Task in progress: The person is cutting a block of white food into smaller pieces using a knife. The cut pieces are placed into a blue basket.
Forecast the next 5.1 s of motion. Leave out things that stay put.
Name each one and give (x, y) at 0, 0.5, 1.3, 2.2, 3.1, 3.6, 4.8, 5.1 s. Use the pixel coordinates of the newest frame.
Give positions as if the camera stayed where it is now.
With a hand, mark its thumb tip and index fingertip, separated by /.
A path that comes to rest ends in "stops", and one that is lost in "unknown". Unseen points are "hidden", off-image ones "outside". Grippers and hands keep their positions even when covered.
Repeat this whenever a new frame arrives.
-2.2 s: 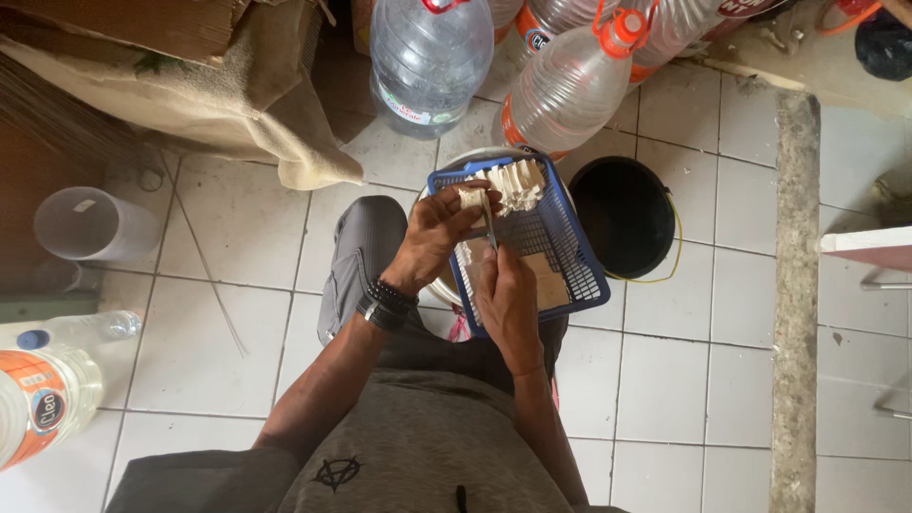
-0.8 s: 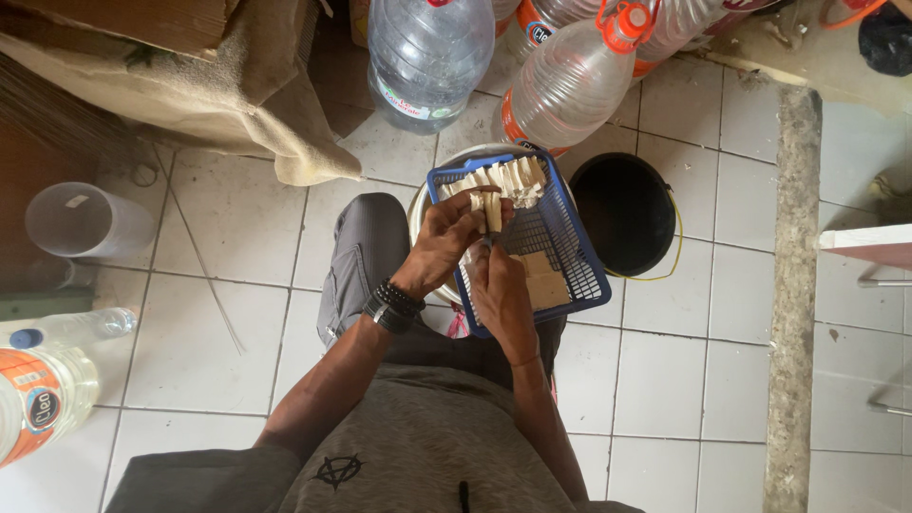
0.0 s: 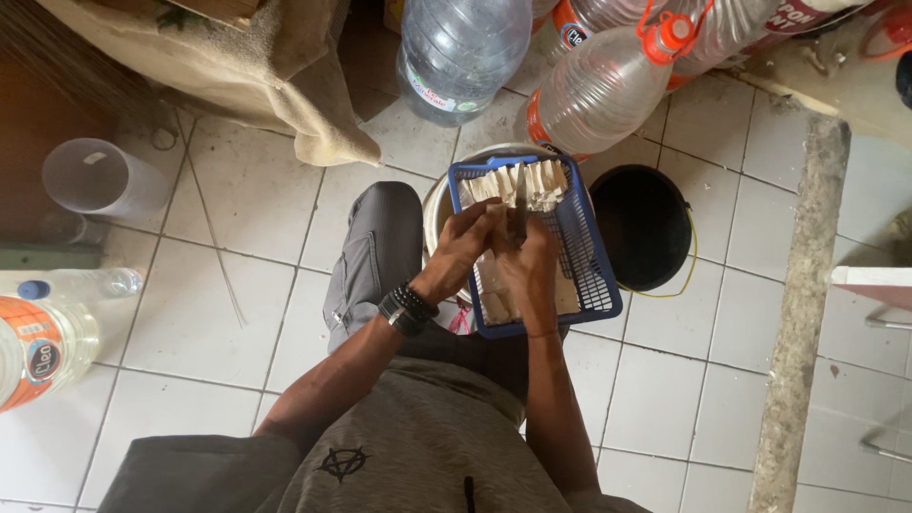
knife with wooden handle: (519, 225) (513, 182) (636, 266) (629, 273) (518, 241) (512, 237) (529, 234) (538, 203)
white tofu block: hidden hidden hidden (544, 282) (495, 199) (493, 205) (479, 197) (500, 184)
left hand: (490, 213)/(502, 206) (430, 171)/(438, 161) (553, 290)/(542, 271) (553, 293)/(547, 272) (505, 200)/(513, 182) (505, 204)/(514, 185) (492, 205)/(497, 178) (518, 182)/(517, 162)
right hand: (492, 215)/(502, 222) (483, 191)/(490, 198) (624, 244)/(615, 244) (619, 253)/(610, 248) (511, 250)/(509, 255) (506, 246)/(507, 250) (516, 231)/(508, 242) (520, 194)/(514, 194)

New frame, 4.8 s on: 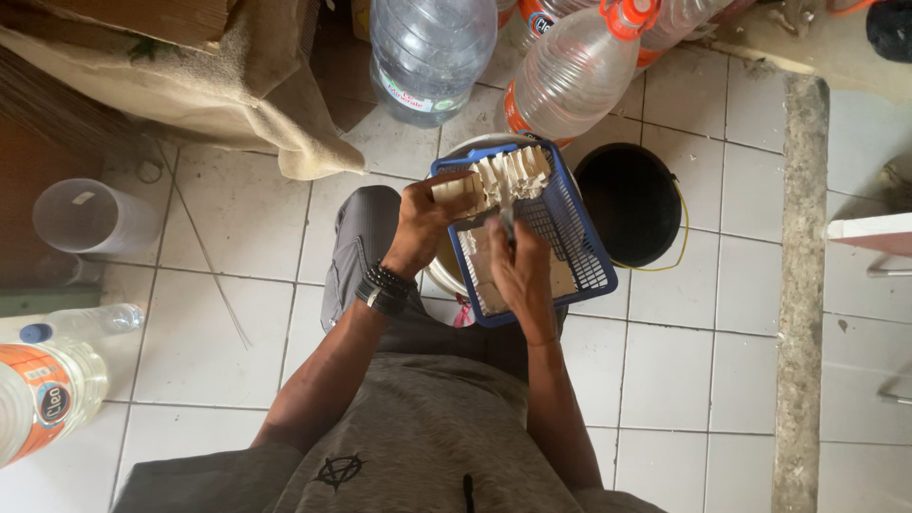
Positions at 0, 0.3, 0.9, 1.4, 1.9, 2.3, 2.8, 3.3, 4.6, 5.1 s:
knife with wooden handle: (509, 224) (514, 192) (501, 172) (478, 204) (471, 205) (483, 206) (475, 205) (506, 193) (472, 196) (472, 195)
white tofu block: (453, 191) (473, 176) (439, 169) (451, 173) (449, 174) (439, 176) (435, 175) (444, 179) (451, 163) (452, 162)
left hand: (467, 198)/(470, 171) (490, 173)/(489, 153) (449, 159)/(451, 153) (454, 169)/(466, 154) (456, 172)/(467, 157) (458, 181)/(459, 158) (455, 177)/(451, 155) (461, 181)/(462, 159) (453, 161)/(464, 143) (454, 161)/(465, 143)
right hand: (495, 222)/(489, 233) (494, 185)/(489, 186) (472, 171)/(488, 176) (474, 210)/(476, 225) (466, 214)/(470, 231) (479, 208)/(459, 217) (471, 213)/(473, 229) (495, 191)/(490, 195) (468, 199)/(474, 215) (467, 202)/(473, 221)

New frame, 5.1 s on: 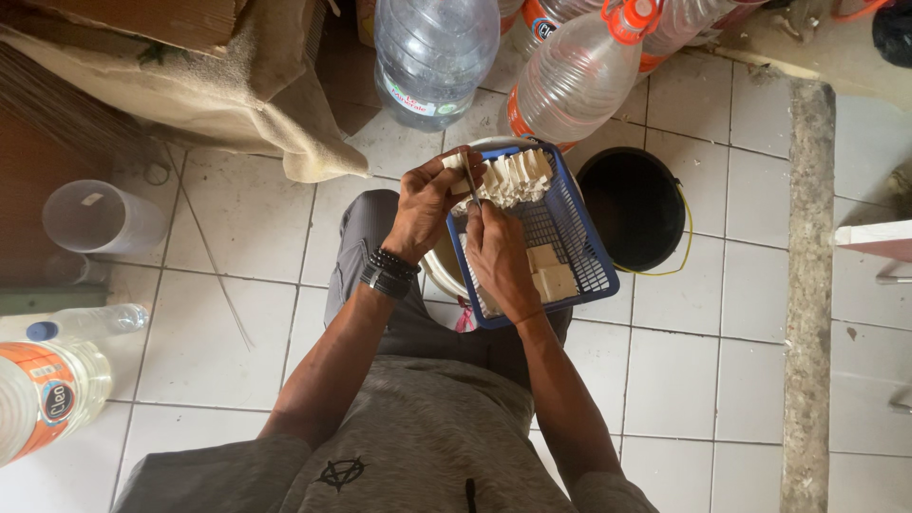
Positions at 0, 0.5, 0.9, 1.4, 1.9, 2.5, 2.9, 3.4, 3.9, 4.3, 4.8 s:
knife with wooden handle: (476, 202) (476, 203) (490, 199) (487, 201) (531, 173) (503, 188) (482, 201) (482, 206) (486, 202) (529, 181) (528, 169)
white tofu block: (456, 170) (462, 173) (452, 171) (451, 172) (488, 165) (461, 166) (464, 165) (455, 169) (454, 170) (479, 169) (476, 169)
left hand: (458, 168)/(469, 151) (463, 172)/(478, 159) (467, 177)/(465, 169) (472, 175)/(472, 173) (509, 159)/(504, 144) (460, 165)/(467, 155) (467, 166)/(477, 152) (460, 162)/(471, 163) (473, 175)/(475, 158) (490, 167)/(500, 169) (488, 175)/(481, 159)
right hand: (471, 210)/(476, 228) (472, 212)/(475, 217) (484, 205)/(473, 215) (486, 207)/(476, 216) (507, 162)/(509, 167) (498, 194)/(494, 202) (479, 208)/(480, 223) (481, 207)/(465, 219) (477, 206)/(469, 217) (505, 176)/(511, 177) (508, 170)/(523, 165)

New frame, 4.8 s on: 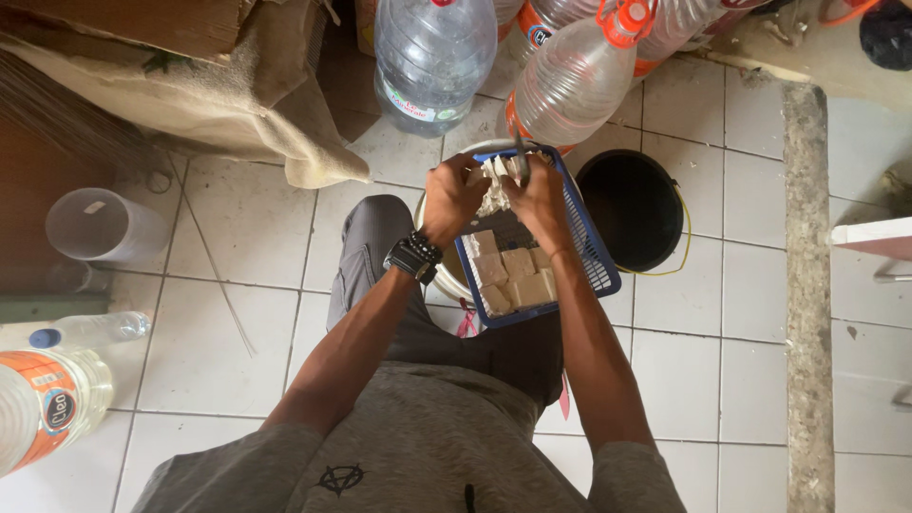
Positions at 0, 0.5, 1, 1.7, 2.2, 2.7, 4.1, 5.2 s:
knife with wooden handle: (523, 172) (484, 198) (499, 200) (499, 179) (570, 211) (572, 218) (580, 218) (515, 215)
left hand: (483, 179)/(476, 164) (467, 170)/(465, 153) (468, 174)/(472, 156) (455, 170)/(448, 158) (537, 271)/(515, 277) (518, 269)/(514, 274) (522, 258)/(531, 247) (479, 177)/(483, 169)
right hand: (503, 174)/(517, 169) (482, 203)/(486, 218) (487, 200)/(481, 206) (480, 185)/(490, 188) (550, 204)/(549, 197) (550, 210)/(551, 208) (560, 207)/(558, 210) (510, 221)/(502, 219)

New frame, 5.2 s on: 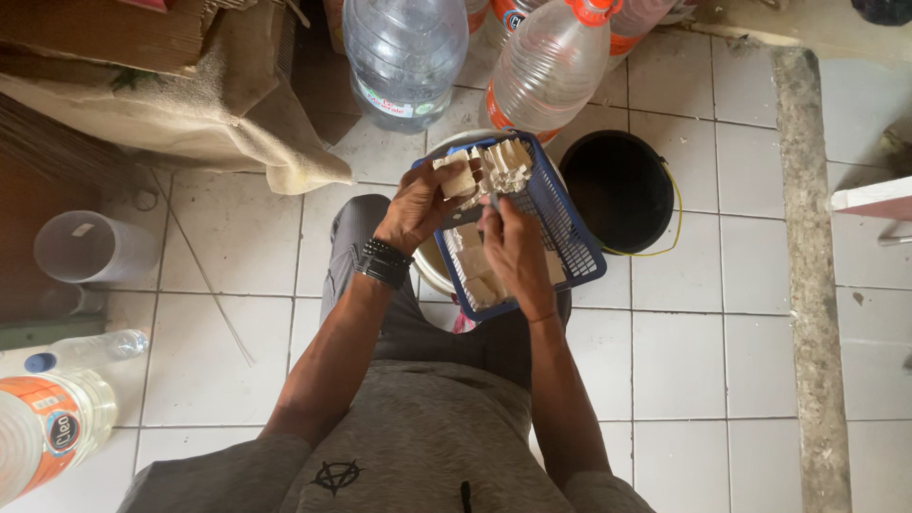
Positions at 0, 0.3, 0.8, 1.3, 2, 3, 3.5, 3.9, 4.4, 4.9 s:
knife with wooden handle: (494, 202) (474, 201) (473, 201) (476, 209) (471, 199) (516, 166) (512, 163) (472, 186) (470, 186) (482, 182)
white tofu block: (455, 177) (448, 174) (448, 176) (439, 177) (432, 171) (476, 158) (444, 163) (449, 160) (451, 161) (438, 160)
left hand: (454, 167)/(459, 158) (451, 168)/(460, 157) (453, 173)/(466, 160) (456, 175)/(460, 172) (453, 169)/(451, 154) (491, 149)/(495, 147) (441, 154)/(453, 148) (450, 156)/(465, 147) (454, 155)/(470, 143) (455, 162)/(455, 153)
right hand: (489, 209)/(482, 208) (468, 209)/(474, 227) (468, 212)/(472, 224) (470, 205)/(452, 221) (467, 209)/(470, 219) (492, 166)/(493, 165) (494, 164)/(498, 167) (466, 191)/(475, 213) (464, 197)/(469, 205) (473, 189)/(466, 201)

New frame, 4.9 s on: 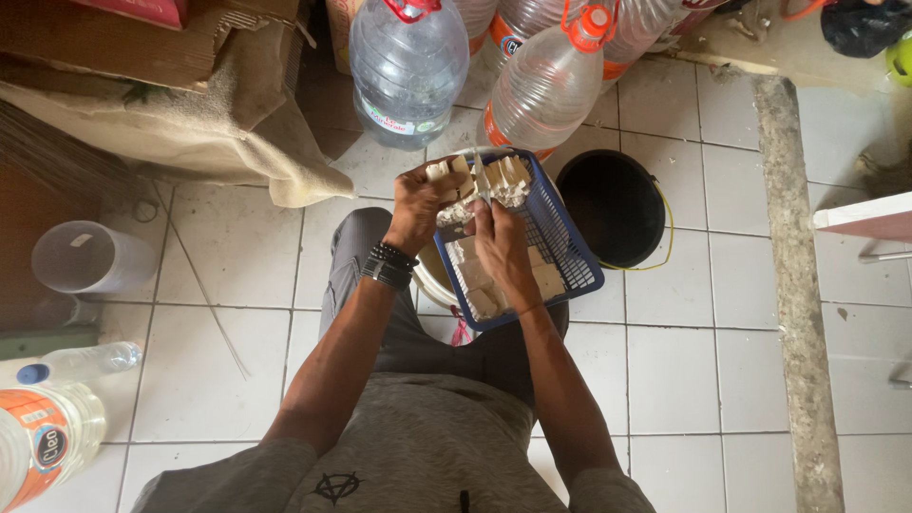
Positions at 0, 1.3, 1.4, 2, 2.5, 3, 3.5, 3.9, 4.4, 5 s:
knife with wooden handle: (484, 197) (520, 171) (524, 170) (474, 201) (477, 202) (483, 200) (496, 196) (486, 184) (477, 184) (459, 198)
white tofu block: (442, 175) (457, 173) (456, 176) (455, 171) (463, 174) (437, 175) (438, 176) (436, 174) (421, 170) (438, 164)
left hand: (459, 177)/(459, 169) (468, 165)/(467, 166) (458, 165)/(465, 167) (456, 170)/(465, 157) (465, 174)/(478, 160) (464, 178)/(463, 174) (459, 178)/(462, 167) (452, 184)/(445, 160) (424, 172)/(429, 156) (442, 174)/(448, 150)
right hand: (476, 203)/(469, 214) (496, 175)/(510, 175) (501, 172)/(510, 168) (470, 206)/(475, 226) (470, 208)/(468, 221) (475, 207)/(467, 218) (482, 194)/(476, 208) (457, 183)/(461, 187) (461, 190)/(466, 195) (453, 202)/(458, 221)

